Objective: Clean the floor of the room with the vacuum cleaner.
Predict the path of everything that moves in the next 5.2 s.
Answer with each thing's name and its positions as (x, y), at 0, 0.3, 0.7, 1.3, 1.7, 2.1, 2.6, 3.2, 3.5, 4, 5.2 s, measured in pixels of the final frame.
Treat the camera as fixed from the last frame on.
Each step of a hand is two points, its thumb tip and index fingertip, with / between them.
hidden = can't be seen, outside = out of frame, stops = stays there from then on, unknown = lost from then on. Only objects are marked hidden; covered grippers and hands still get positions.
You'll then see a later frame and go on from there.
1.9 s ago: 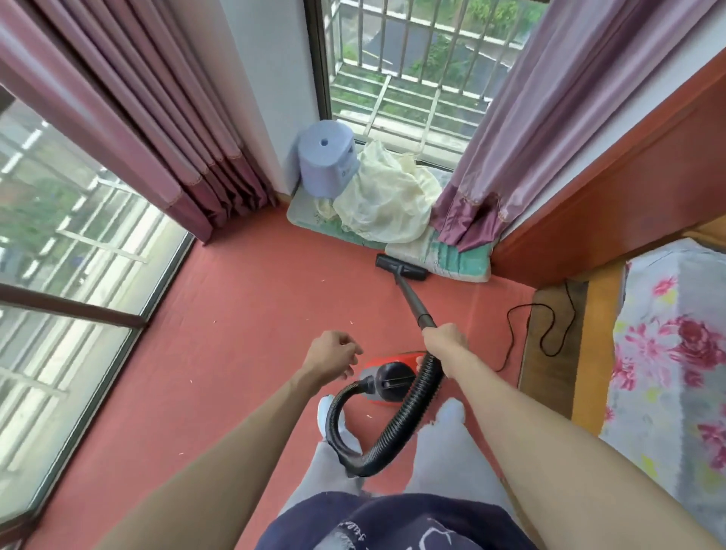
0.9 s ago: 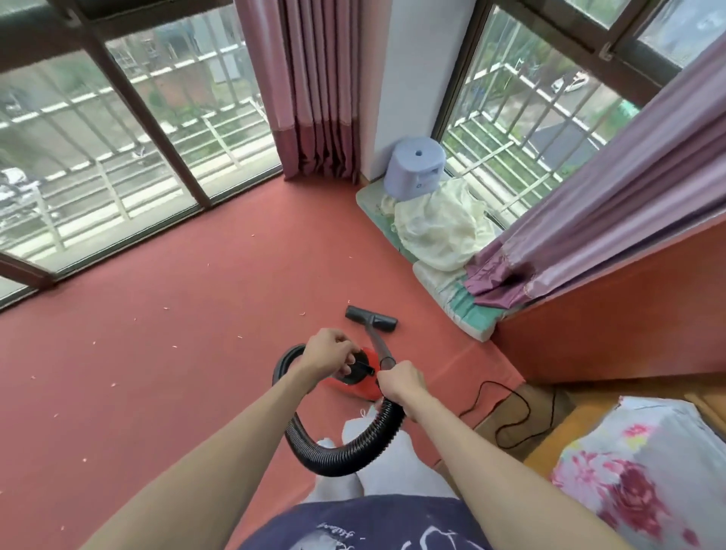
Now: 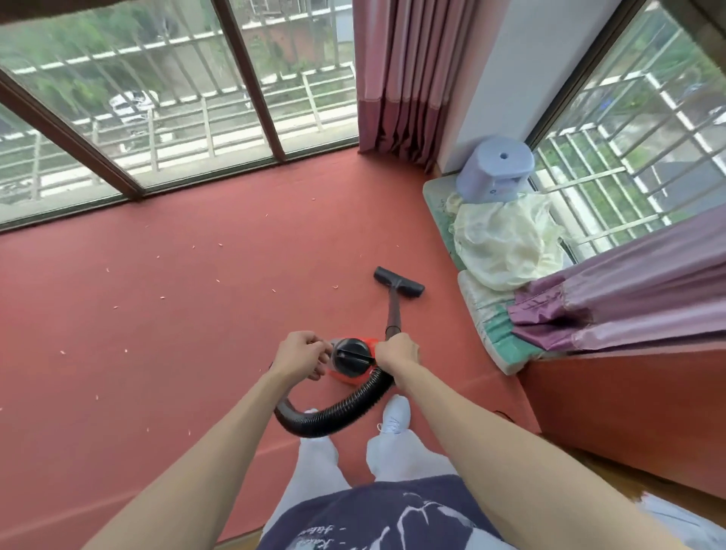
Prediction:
red canister vacuum cleaner with black hose and wand: (392, 329) (393, 329) (364, 305) (267, 315) (240, 295) (283, 235) (274, 227) (281, 200) (249, 201) (212, 217) (111, 381)
left hand: (313, 352)/(330, 355) (312, 329)/(331, 332) (271, 309)/(288, 316) (132, 309)/(147, 319) (127, 268)/(141, 278) (128, 203)/(138, 212) (164, 184)/(168, 193) (152, 160)/(157, 169) (161, 163)/(164, 173) (147, 176)/(148, 186) (81, 331)/(84, 342)
right hand: (383, 347)/(389, 348) (381, 348)/(388, 350) (341, 322)/(347, 323) (257, 324)/(269, 330) (223, 306)/(235, 311) (263, 243)/(274, 250) (252, 238)/(268, 243) (262, 209)/(277, 214) (226, 208)/(244, 215) (187, 226)/(206, 231) (78, 410)/(118, 396)

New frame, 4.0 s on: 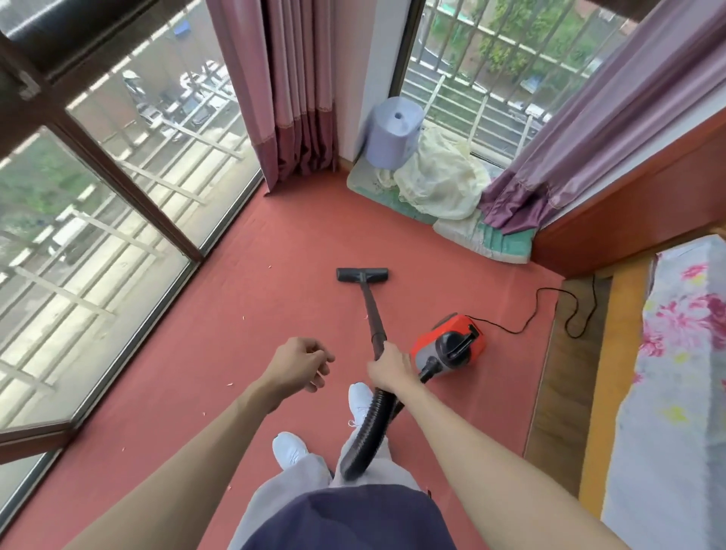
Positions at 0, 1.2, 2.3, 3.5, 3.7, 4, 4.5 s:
red canister vacuum cleaner with black hose and wand: (378, 337) outside (565, 524) (501, 459) (472, 429) (463, 379) (387, 271)
left hand: (313, 359)/(329, 366) outside outside (492, 519)/(499, 518) (457, 507)/(468, 508) (422, 455)/(435, 456) (353, 310)/(364, 313)
right hand: (376, 366)/(379, 355) outside outside/(578, 535) (511, 481)/(514, 480) (483, 438)/(487, 441) (476, 388)/(477, 385) (403, 289)/(407, 287)

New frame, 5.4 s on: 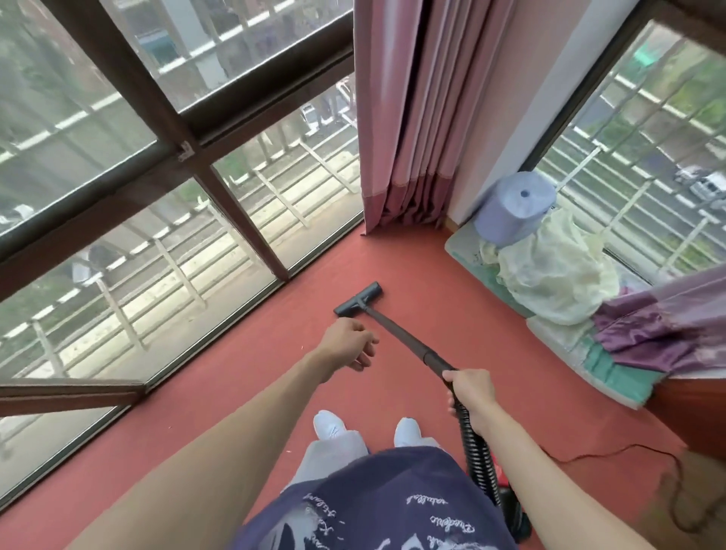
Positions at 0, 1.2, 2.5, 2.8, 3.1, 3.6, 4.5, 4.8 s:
red canister vacuum cleaner with black hose and wand: (433, 361) (500, 303) (447, 306) (457, 403) (489, 507) (468, 521) outside outside
left hand: (364, 341)/(374, 347) (422, 244)/(428, 250) (369, 324)/(378, 334) (354, 385)/(365, 394) (365, 434)/(377, 444) (401, 514)/(407, 523) outside outside
right hand: (445, 381)/(444, 387) (510, 316)/(512, 330) (446, 325)/(445, 328) (457, 426)/(462, 432) (500, 543)/outside (462, 545)/outside outside outside

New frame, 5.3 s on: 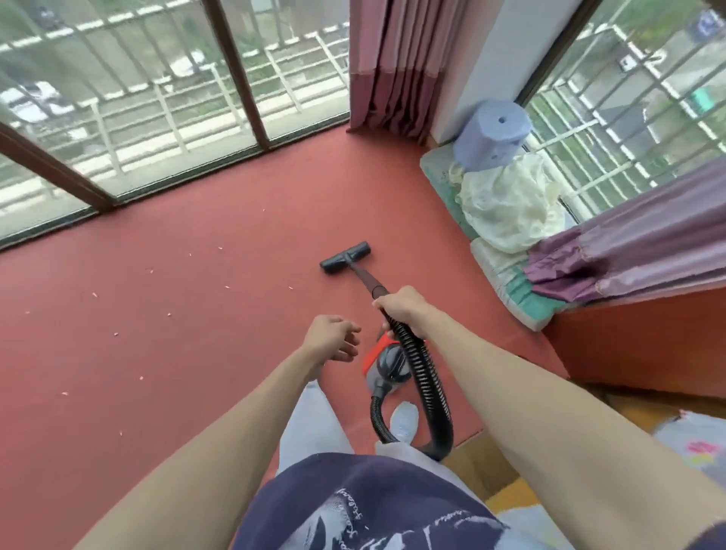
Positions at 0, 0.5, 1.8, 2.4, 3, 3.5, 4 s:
red canister vacuum cleaner with black hose and wand: (379, 293) (389, 378) (403, 338) (407, 340) (362, 236) (357, 207) (382, 173)
left hand: (355, 331)/(359, 334) (379, 402)/(386, 403) (410, 434)/(422, 422) (400, 383)/(413, 372) (377, 304)/(383, 293) (374, 255)/(381, 245) (382, 203)/(388, 193)
right hand: (376, 307)/(383, 315) (389, 403)/(390, 408) (416, 354)/(424, 359) (418, 357)/(426, 361) (369, 252)/(377, 258) (360, 230)/(366, 233) (386, 200)/(392, 200)

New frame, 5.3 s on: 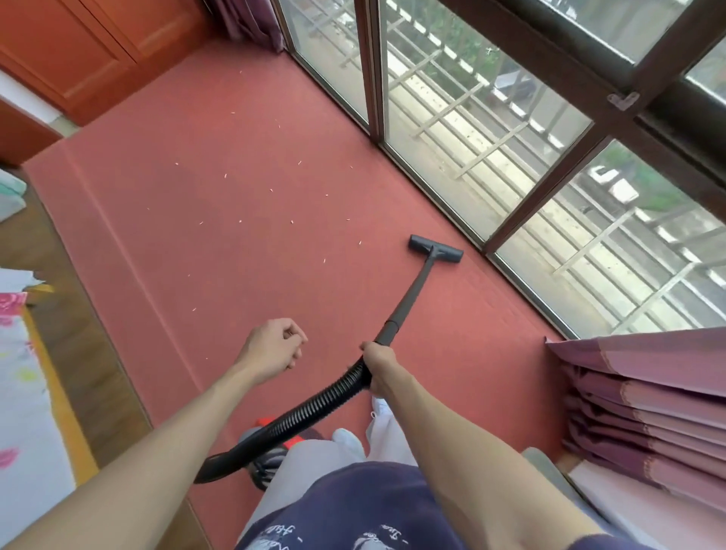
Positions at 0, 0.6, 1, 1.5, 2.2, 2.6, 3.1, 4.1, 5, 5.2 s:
red canister vacuum cleaner with black hose and wand: (388, 332) (389, 346) (324, 420) (279, 520) (222, 464) (207, 440) (142, 446) (228, 429) (179, 463) (169, 498)
left hand: (292, 339)/(304, 345) (268, 371)/(280, 375) (249, 445)/(263, 447) outside (197, 547)/(208, 543) (198, 501)/(209, 495) (125, 471)/(139, 469) (142, 455)/(154, 453) (131, 525)/(143, 524) (129, 520)/(139, 518)
right hand: (362, 349)/(362, 354) (363, 362)/(366, 368) (288, 436)/(290, 445) outside (224, 496)/(239, 489) (208, 477)/(222, 470) (138, 486)/(151, 484) (220, 476)/(239, 467) (182, 507)/(194, 499) (173, 544)/(173, 545)

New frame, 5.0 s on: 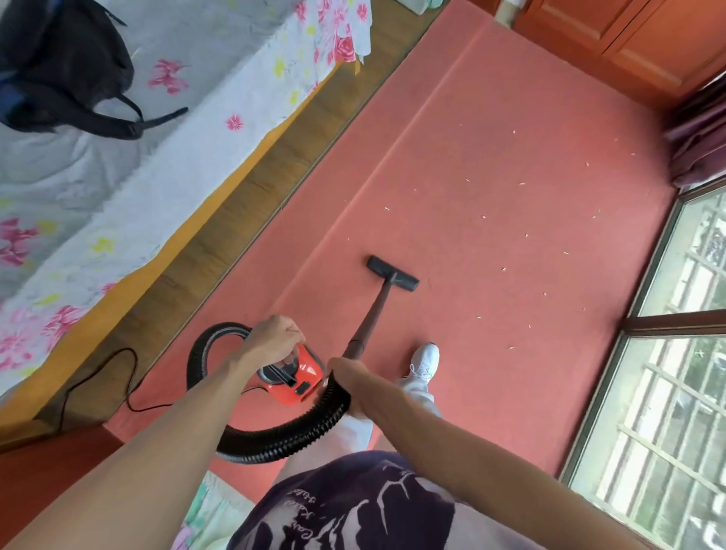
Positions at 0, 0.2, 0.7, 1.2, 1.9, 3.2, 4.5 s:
red canister vacuum cleaner with black hose and wand: (354, 349) (331, 363) (335, 355) (347, 341) (355, 299) (373, 290) (381, 351)
left hand: (297, 337)/(300, 346) (303, 334)/(306, 342) (305, 331)/(308, 338) (299, 334)/(302, 343) (310, 330)/(308, 341) (324, 321)/(318, 332) (365, 330)/(363, 340)
right hand: (326, 377)/(327, 377) (301, 390)/(299, 391) (302, 378)/(305, 383) (323, 357)/(323, 368) (343, 324)/(345, 327) (374, 319)/(380, 324) (375, 374)/(376, 378)

